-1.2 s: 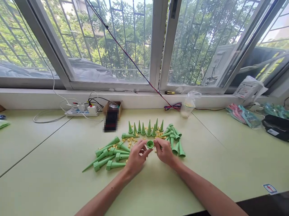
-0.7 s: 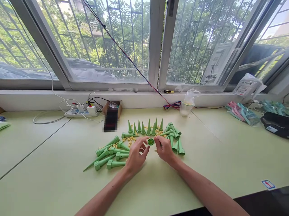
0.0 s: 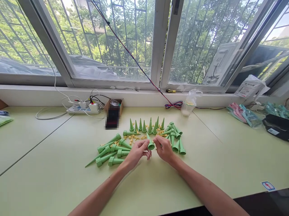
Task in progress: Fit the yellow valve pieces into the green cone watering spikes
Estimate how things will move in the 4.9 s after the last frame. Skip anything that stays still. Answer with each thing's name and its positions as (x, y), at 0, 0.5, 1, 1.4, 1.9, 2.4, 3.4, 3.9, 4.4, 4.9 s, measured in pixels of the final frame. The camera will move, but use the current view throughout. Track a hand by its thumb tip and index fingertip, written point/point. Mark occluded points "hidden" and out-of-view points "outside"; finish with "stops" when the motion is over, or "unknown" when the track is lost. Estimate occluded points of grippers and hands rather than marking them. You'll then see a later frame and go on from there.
green cone watering spike: (150, 143) (150, 142) (150, 142) (147, 138) (147, 138) (148, 140) (148, 142) stops
small yellow valve piece: hidden hidden (153, 142) (152, 141) (151, 143) (151, 145) (150, 149) stops
left hand: (150, 140)/(152, 148) (154, 147)/(154, 146) (153, 145)/(155, 145) (149, 142)/(152, 136) (149, 140)/(152, 137) (149, 141)/(152, 141) (149, 138)/(152, 140) (147, 141)/(151, 139) unknown
right hand: (154, 139)/(156, 147) (154, 139)/(157, 147) (154, 139)/(158, 147) (150, 142)/(151, 145) (150, 143)/(154, 148) (150, 146)/(155, 152) (150, 148)/(153, 154) stops

